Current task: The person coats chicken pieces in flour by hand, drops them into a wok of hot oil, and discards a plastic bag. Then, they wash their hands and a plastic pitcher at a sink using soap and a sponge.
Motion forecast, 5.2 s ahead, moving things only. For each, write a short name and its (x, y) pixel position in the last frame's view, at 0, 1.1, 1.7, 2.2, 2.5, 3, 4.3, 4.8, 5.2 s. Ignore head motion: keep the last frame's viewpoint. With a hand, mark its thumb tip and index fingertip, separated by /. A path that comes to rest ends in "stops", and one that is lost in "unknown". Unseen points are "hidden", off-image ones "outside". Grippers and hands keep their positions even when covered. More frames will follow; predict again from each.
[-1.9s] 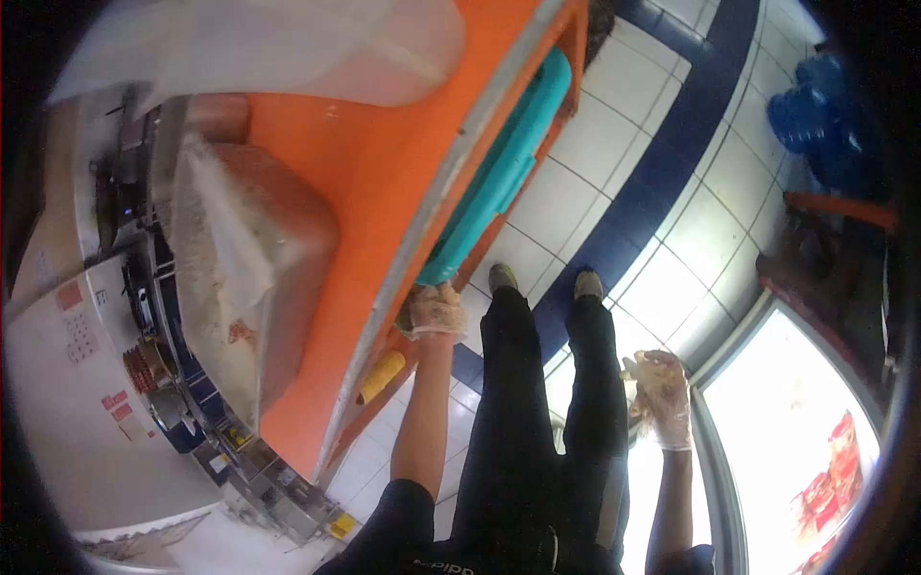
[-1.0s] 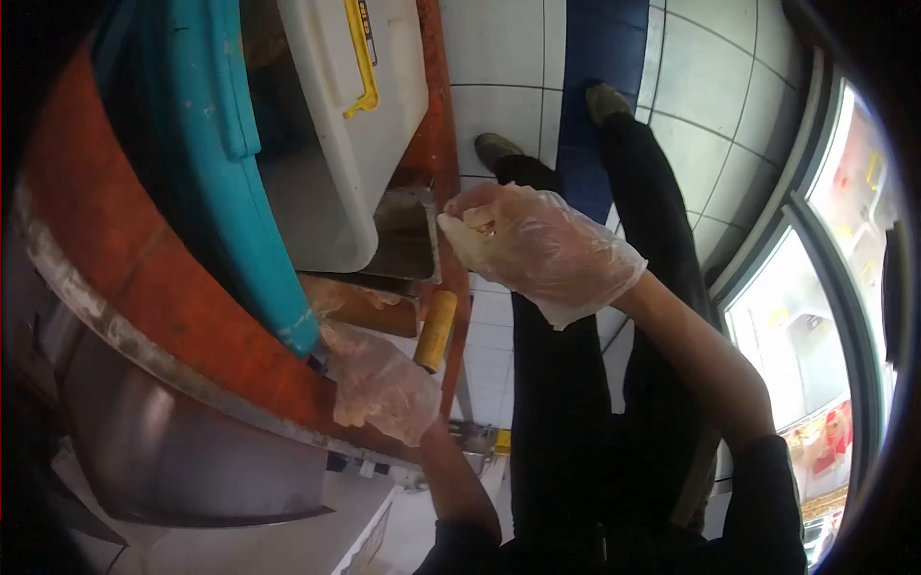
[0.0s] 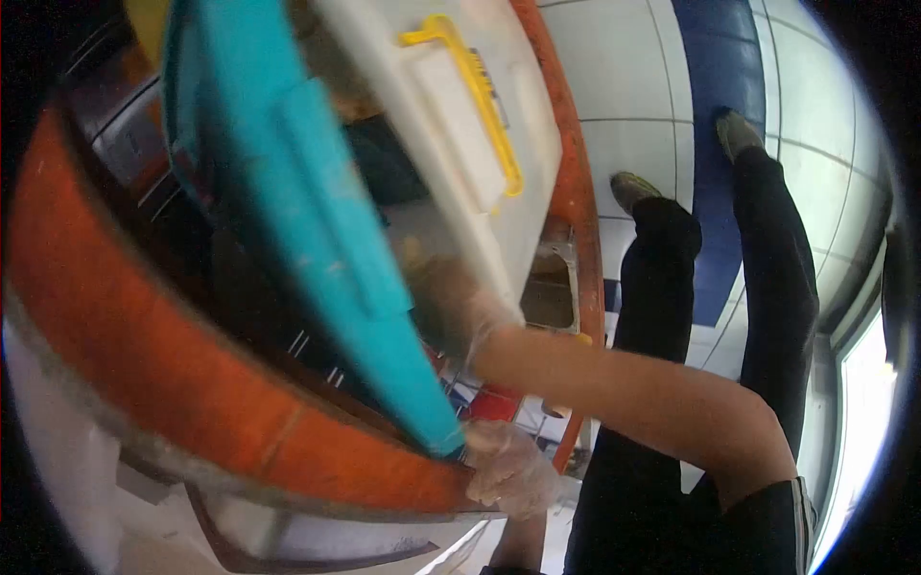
teal plastic bin lid: (309, 201) (220, 455) (426, 546) (462, 514) (492, 526) outside hidden hidden hidden
yellow-handled knife: hidden hidden hidden (409, 466) (409, 466) (409, 466) (409, 466) (394, 458) (390, 480)
clear plastic flour bag: hidden hidden hidden hidden hidden hidden (277, 554) (303, 570) (303, 570)
left hand: (468, 446)/(490, 443) (435, 483)/(453, 460) (493, 519)/(478, 500) (517, 514)/(515, 515) (531, 524)/(525, 521) (500, 549)/(468, 523) (476, 555)/(465, 551) (420, 469)/(414, 463) (409, 483)/(405, 476)
right hand: (436, 304)/(425, 281) (447, 150)/(453, 139) (435, 100)/(429, 86) (376, 156)/(354, 127) (480, 226)/(454, 191) (547, 435)/(534, 412) outside outside outside

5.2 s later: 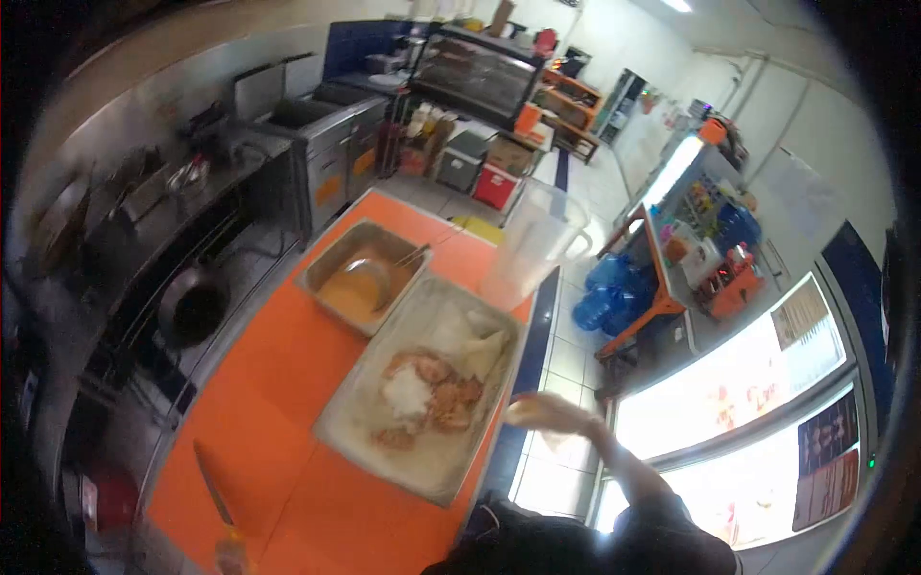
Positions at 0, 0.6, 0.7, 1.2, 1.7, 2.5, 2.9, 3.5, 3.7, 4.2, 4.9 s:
yellow-handled knife: (219, 506) (458, 412) (478, 396) (569, 336) (569, 309) (531, 322) (536, 324) (500, 325) (499, 312) (513, 329) (513, 329)
clear plastic flour bag: (482, 351) (482, 351) (482, 351) (480, 338) (451, 325) (431, 330) (427, 333) (429, 338) (429, 337) (423, 335) (415, 345)
left hand: (239, 530)/(230, 522) (436, 491)/(436, 486) (411, 474)/(406, 465) (484, 353)/(481, 346) (447, 325)/(445, 322) (431, 336)/(421, 329) (423, 327)/(409, 330) (440, 350)/(437, 341) (442, 347)/(439, 343) (435, 351)/(430, 353) (417, 365)/(405, 363)
right hand: (518, 416)/(512, 404) (456, 447)/(451, 448) (485, 425)/(482, 433) (599, 350)/(591, 340) (610, 323)/(595, 309) (564, 324)/(553, 323) (570, 324)/(567, 324) (511, 331)/(504, 313) (515, 327)/(509, 318) (457, 349)/(445, 343) (446, 334)/(441, 331)

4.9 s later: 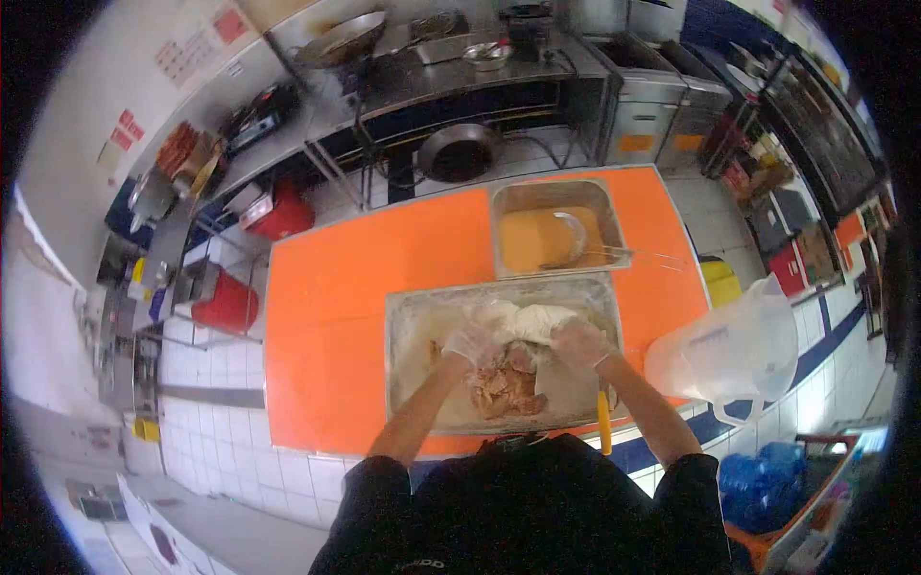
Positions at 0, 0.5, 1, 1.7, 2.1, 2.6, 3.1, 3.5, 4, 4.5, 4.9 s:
clear plastic flour bag: (532, 323) (512, 354) (504, 362) (502, 347) (529, 337) (568, 348) (555, 345) stops
pile of raw chicken pieces: (505, 388) (505, 388) (505, 388) (505, 388) (505, 388) (505, 388) (448, 377) (476, 368) (479, 353) (488, 356) (478, 351)
left hand: (500, 336)/(497, 324) (447, 362)/(450, 339) (455, 373)/(464, 367) (461, 390)/(470, 383) (474, 404)/(475, 390) (573, 386)/(573, 372) (430, 385)/(431, 370) (474, 372)/(467, 335) (465, 370)/(457, 345) (476, 371)/(473, 337) (462, 354)/(458, 341)
right hand: (558, 342)/(559, 336) (521, 341)/(518, 337) (496, 368)/(493, 356) (510, 353)/(511, 333) (567, 326)/(570, 315) (554, 358)/(562, 342) (453, 365)/(458, 352) (493, 370)/(495, 360) (508, 345)/(506, 339) (517, 373)/(516, 367) (516, 351)/(507, 353)

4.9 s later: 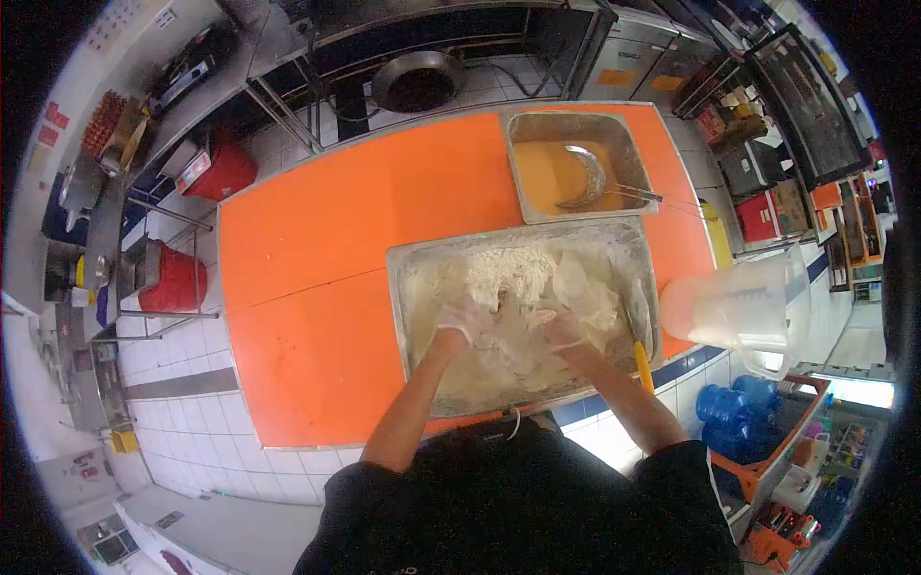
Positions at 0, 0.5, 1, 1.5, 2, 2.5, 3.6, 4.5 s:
pile of raw chicken pieces: (508, 309) (507, 298) (497, 306) (500, 286) (508, 320) (503, 293) (524, 329) (538, 316)
left hand: (491, 315)/(480, 299) (489, 312)/(475, 275) (455, 295)/(449, 275) (490, 276)/(489, 281) (505, 354)/(483, 316) (477, 313)/(463, 309) (484, 320)/(477, 301) (478, 313)/(466, 289)
right hand: (546, 304)/(536, 307) (505, 300)/(505, 294) (531, 308)/(532, 295) (516, 290)/(516, 285) (529, 349)/(530, 325) (517, 314)/(521, 297) (510, 339)/(513, 330) (546, 328)/(549, 316)

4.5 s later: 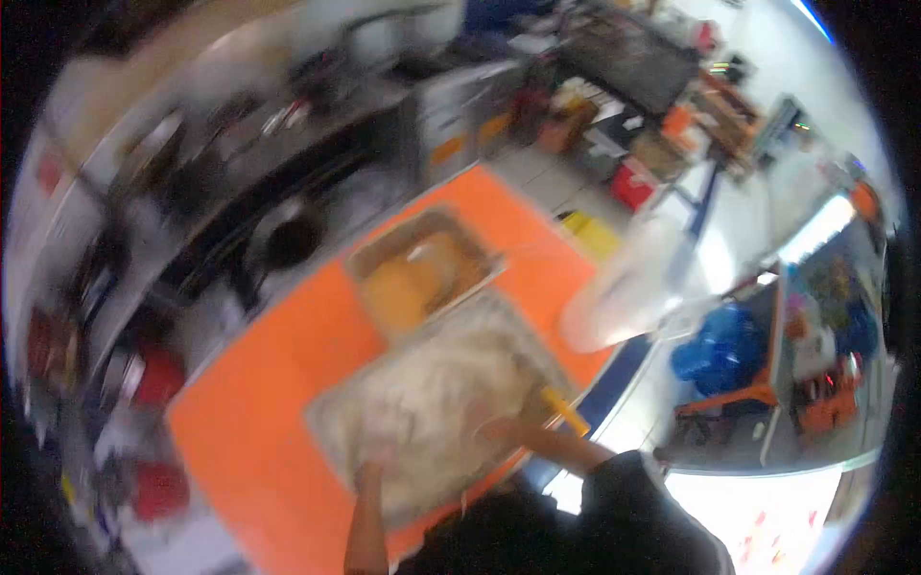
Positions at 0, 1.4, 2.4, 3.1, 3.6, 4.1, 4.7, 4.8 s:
pile of raw chicken pieces: (420, 424) (417, 415) (409, 415) (407, 408) (403, 422) (397, 412) (385, 402) (385, 405)
left hand: (397, 434)/(380, 419) (414, 447)/(406, 446) (394, 443)/(376, 433) (396, 418)/(380, 412) (390, 428)/(376, 427) (375, 430)/(374, 431) (376, 423)/(369, 420) (378, 429)/(373, 427)
right hand: (463, 416)/(462, 405) (448, 439)/(451, 433) (446, 433)/(451, 414) (429, 401)/(426, 388) (439, 429)/(435, 408) (433, 413)/(427, 382) (418, 410)/(420, 399) (429, 411)/(427, 402)

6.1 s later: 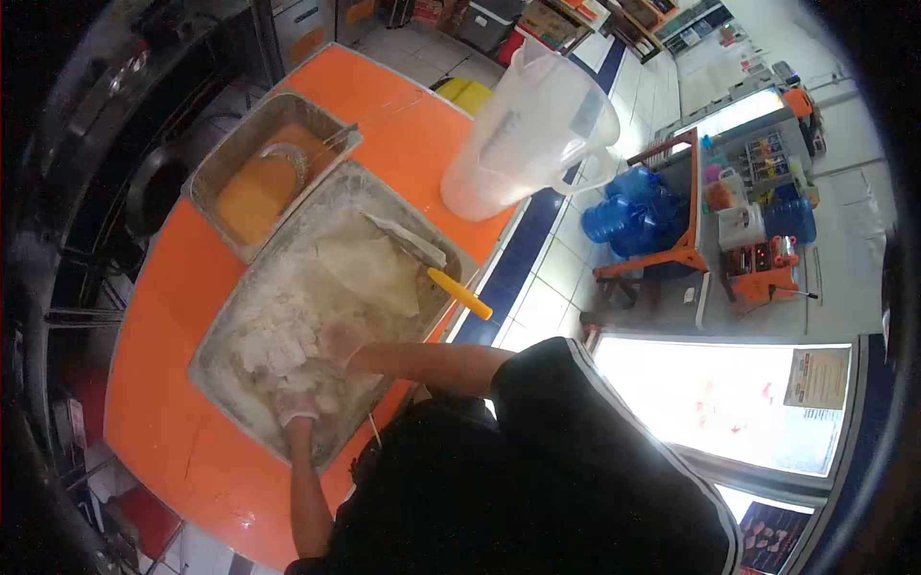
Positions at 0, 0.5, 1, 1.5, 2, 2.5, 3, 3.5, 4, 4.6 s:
pile of raw chicken pieces: (288, 354) (290, 360) (299, 370) (280, 341) (302, 356) (290, 331) (292, 330) (296, 343) (296, 336) (304, 333)
left hand: (317, 387)/(291, 376) (325, 402)/(304, 396) (298, 397)/(282, 383) (276, 342)/(269, 341) (269, 362)/(258, 356) (276, 342)/(274, 350) (305, 366)/(293, 365) (314, 402)/(302, 401) (333, 378)/(321, 370) (326, 371)/(326, 364)
right hand: (323, 345)/(330, 333) (331, 374)/(324, 360) (329, 363)/(316, 343) (290, 355)/(286, 314) (305, 335)/(298, 288) (288, 354)/(279, 306) (300, 338)/(301, 317) (363, 349)/(353, 344) (342, 353)/(331, 345) (361, 354)/(355, 355)

